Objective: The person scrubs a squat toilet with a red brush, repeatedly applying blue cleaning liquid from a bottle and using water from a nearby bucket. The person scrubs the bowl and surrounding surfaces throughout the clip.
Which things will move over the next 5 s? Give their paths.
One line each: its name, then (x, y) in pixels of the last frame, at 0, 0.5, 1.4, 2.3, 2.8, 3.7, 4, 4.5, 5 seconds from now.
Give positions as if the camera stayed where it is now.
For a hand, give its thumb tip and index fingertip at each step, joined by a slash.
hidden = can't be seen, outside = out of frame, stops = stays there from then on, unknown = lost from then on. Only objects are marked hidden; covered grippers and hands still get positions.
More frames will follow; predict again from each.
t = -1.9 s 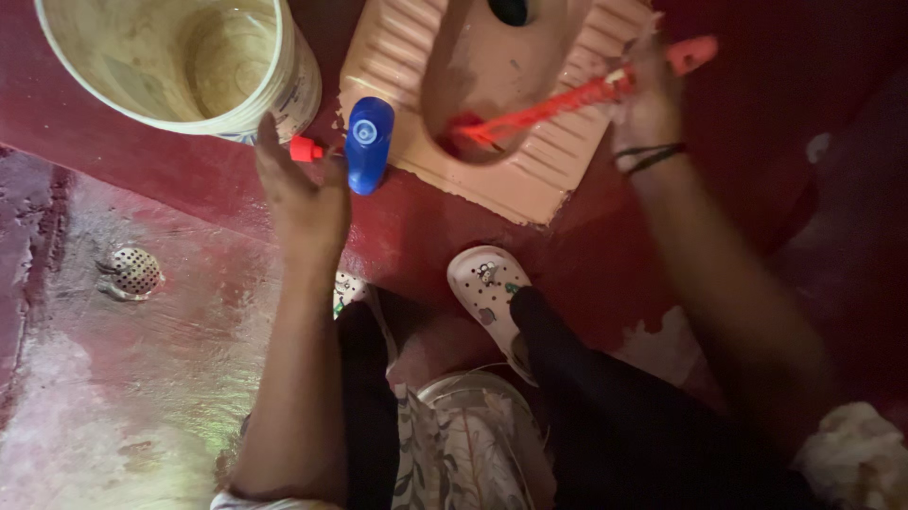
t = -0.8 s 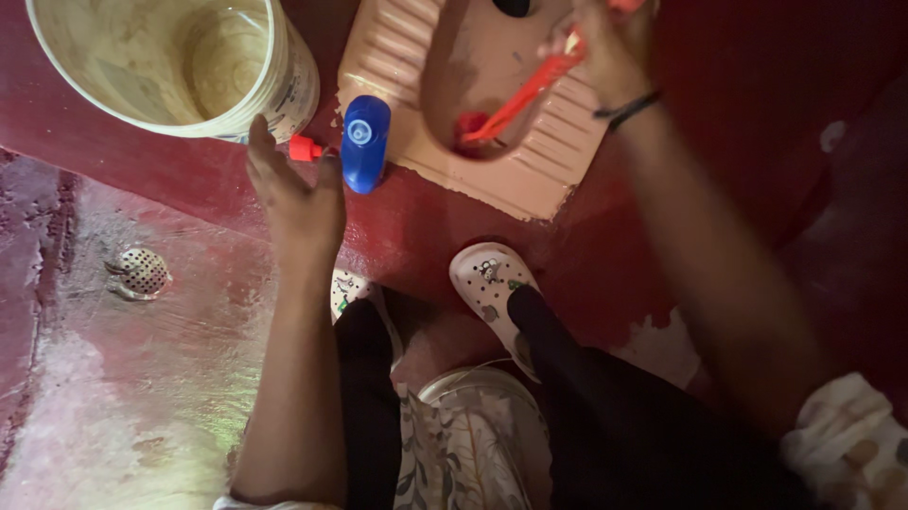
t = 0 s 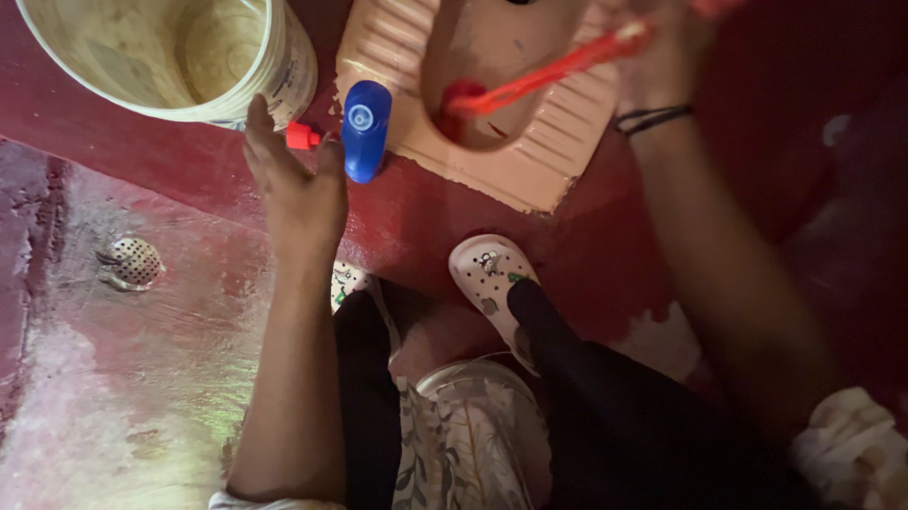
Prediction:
red toilet brush: (575, 62) (649, 77) (542, 151) outside (565, 11) (553, 15) (560, 13) (511, 62) (516, 33)
left hand: (330, 147)/(253, 99) (322, 131)/(327, 106) (330, 136)/(292, 85) (305, 158)/(245, 104) (303, 160)/(250, 105) (313, 156)/(275, 104) (311, 163)/(272, 108) (311, 164)/(274, 110) (316, 163)/(289, 116)
right hand: outside (714, 53)/(721, 38) (599, 253)/(569, 176) (577, 55)/(584, 12) (585, 89)/(600, 37) (578, 96)/(575, 54) (553, 86)/(562, 47) (531, 106)/(504, 129) (522, 57)/(513, 68)

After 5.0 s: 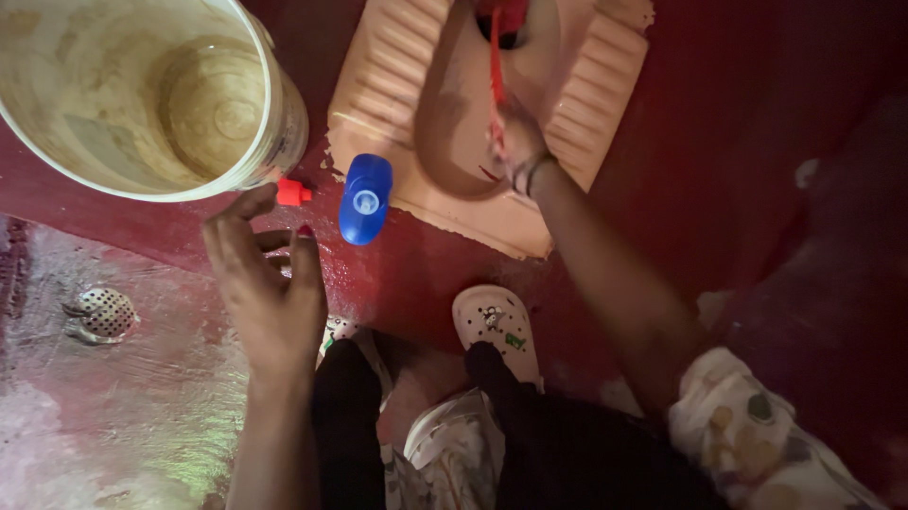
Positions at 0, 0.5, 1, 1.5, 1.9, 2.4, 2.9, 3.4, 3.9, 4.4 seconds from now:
red toilet brush: (497, 74) (505, 99) (492, 145) (512, 130) (506, 109) (505, 30) (496, 98) (490, 146) (509, 101) (535, 59)
left hand: (300, 235)/(269, 189) (308, 229)/(281, 180) (300, 231)/(271, 189) (300, 238)/(279, 199) (309, 239)/(286, 202) (295, 239)/(274, 205) (308, 234)/(287, 197) (319, 237)/(300, 198) (308, 238)/(288, 202) (312, 238)/(290, 203)
right hand: (504, 97)/(494, 107) (522, 132)/(512, 140) (521, 232)/(526, 204) (526, 203)/(534, 154) (519, 168)/(519, 145) (500, 42)/(504, 54) (500, 139)/(498, 128) (502, 242)/(514, 196) (546, 160)/(544, 136) (564, 129)/(556, 95)

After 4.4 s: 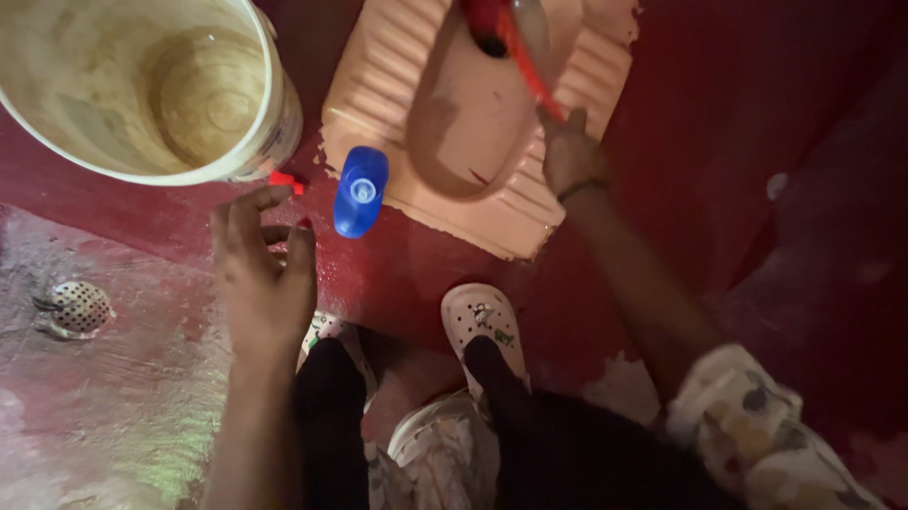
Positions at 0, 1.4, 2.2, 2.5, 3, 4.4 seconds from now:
red toilet brush: (526, 68) (541, 102) (540, 101) (523, 112) (541, 83) (531, 68)
right hand: (553, 136)/(546, 104) (564, 170)/(569, 136) (573, 149)/(581, 116) (544, 180)/(561, 148) (552, 142)/(554, 132) (545, 104)/(539, 97)

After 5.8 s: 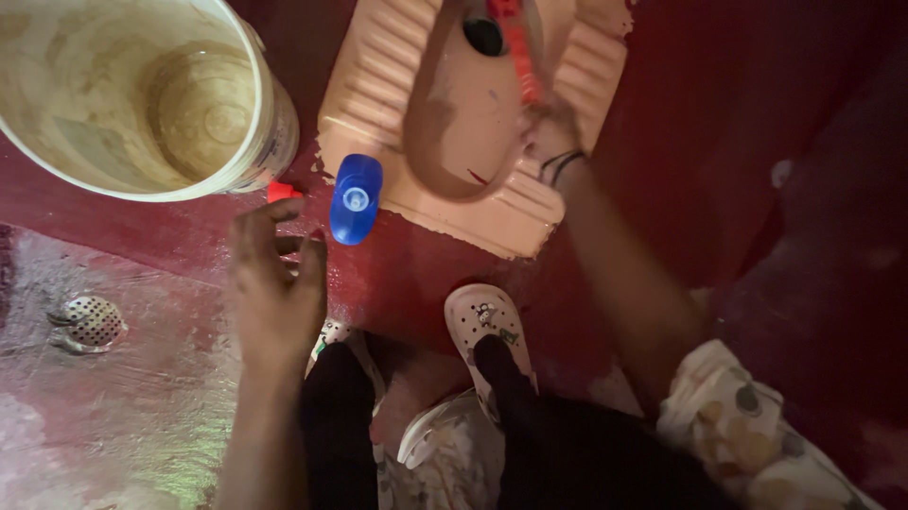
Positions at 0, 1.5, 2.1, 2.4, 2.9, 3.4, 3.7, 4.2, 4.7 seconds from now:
red toilet brush: (522, 62) (512, 83) (530, 58) (524, 81) (534, 65) (501, 71) (527, 63) (501, 68) (526, 64)
left hand: (315, 239)/(299, 208) (310, 234)/(296, 201) (311, 235)/(295, 199) (308, 234)/(293, 200) (315, 237)/(299, 202) (315, 236)/(299, 200) (313, 237)/(298, 203) (309, 236)/(294, 201) (301, 232)/(282, 200)
right hand: (545, 97)/(531, 107) (538, 115)/(529, 124) (545, 105)/(539, 88) (543, 133)/(546, 106) (559, 97)/(546, 103) (520, 116)/(521, 100) (546, 95)/(541, 97) (531, 98)/(522, 101) (533, 113)/(532, 97)

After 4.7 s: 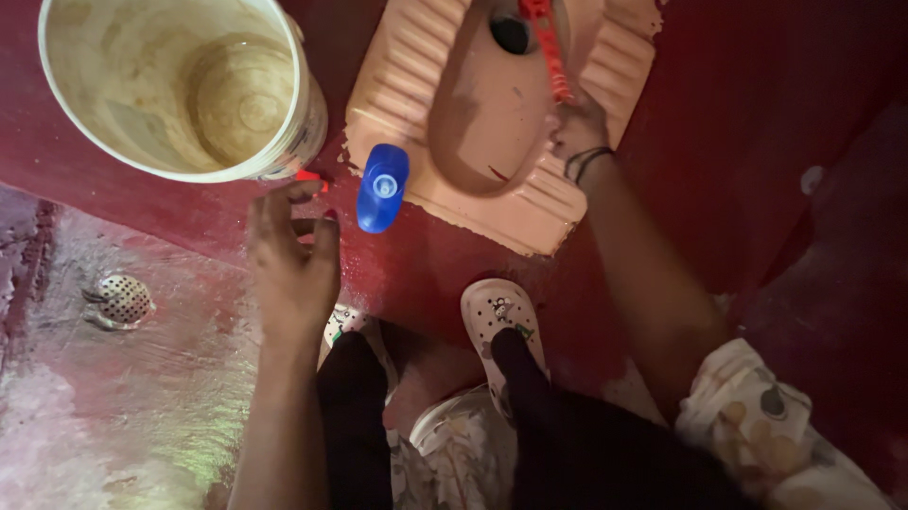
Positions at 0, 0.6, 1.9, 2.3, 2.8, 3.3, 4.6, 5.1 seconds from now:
red toilet brush: (552, 60) (552, 57) (542, 60) (532, 64) (526, 63) (536, 65) (541, 63) (526, 72)
left hand: (329, 216)/(312, 184) (328, 216)/(315, 183) (339, 209)/(309, 162) (332, 209)/(292, 146) (283, 186)/(234, 135) (299, 206)/(248, 145) stops
right hand: (556, 109)/(557, 92) (562, 92)/(551, 89) (544, 111)/(543, 92) (541, 98)/(540, 95) (533, 129)/(540, 93) (549, 108)/(542, 106) (547, 115)/(550, 87) (536, 126)/(539, 92)

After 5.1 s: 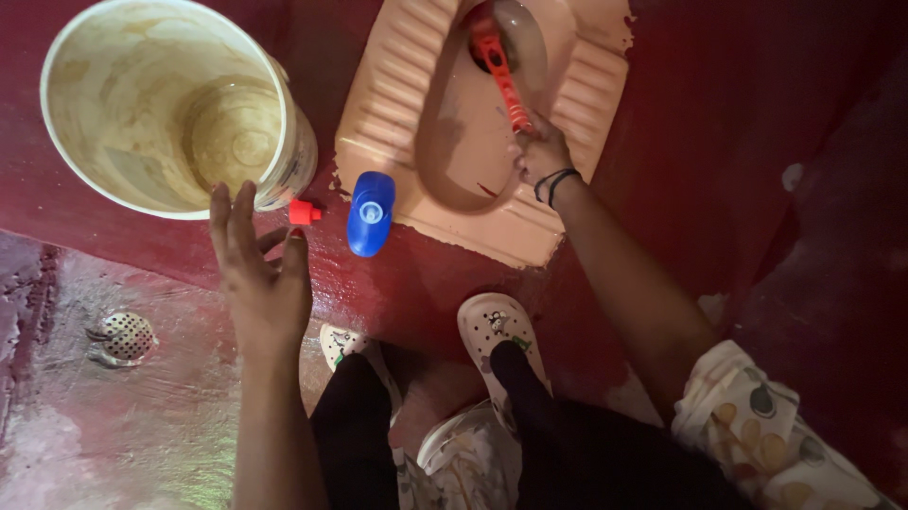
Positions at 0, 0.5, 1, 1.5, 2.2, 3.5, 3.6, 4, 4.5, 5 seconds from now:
red toilet brush: (506, 89) (506, 96) (497, 99) (498, 103) (497, 103) (495, 99) (496, 100) (520, 166) (489, 127) (498, 119)
right hand: (520, 139)/(521, 107) (528, 131)/(519, 126) (514, 159)/(517, 124) (515, 157)/(516, 126) (514, 157)/(520, 123) (513, 160)/(519, 124) (515, 162)/(518, 126) (583, 206)/(574, 178) (517, 194)/(515, 143) (522, 177)/(517, 149)

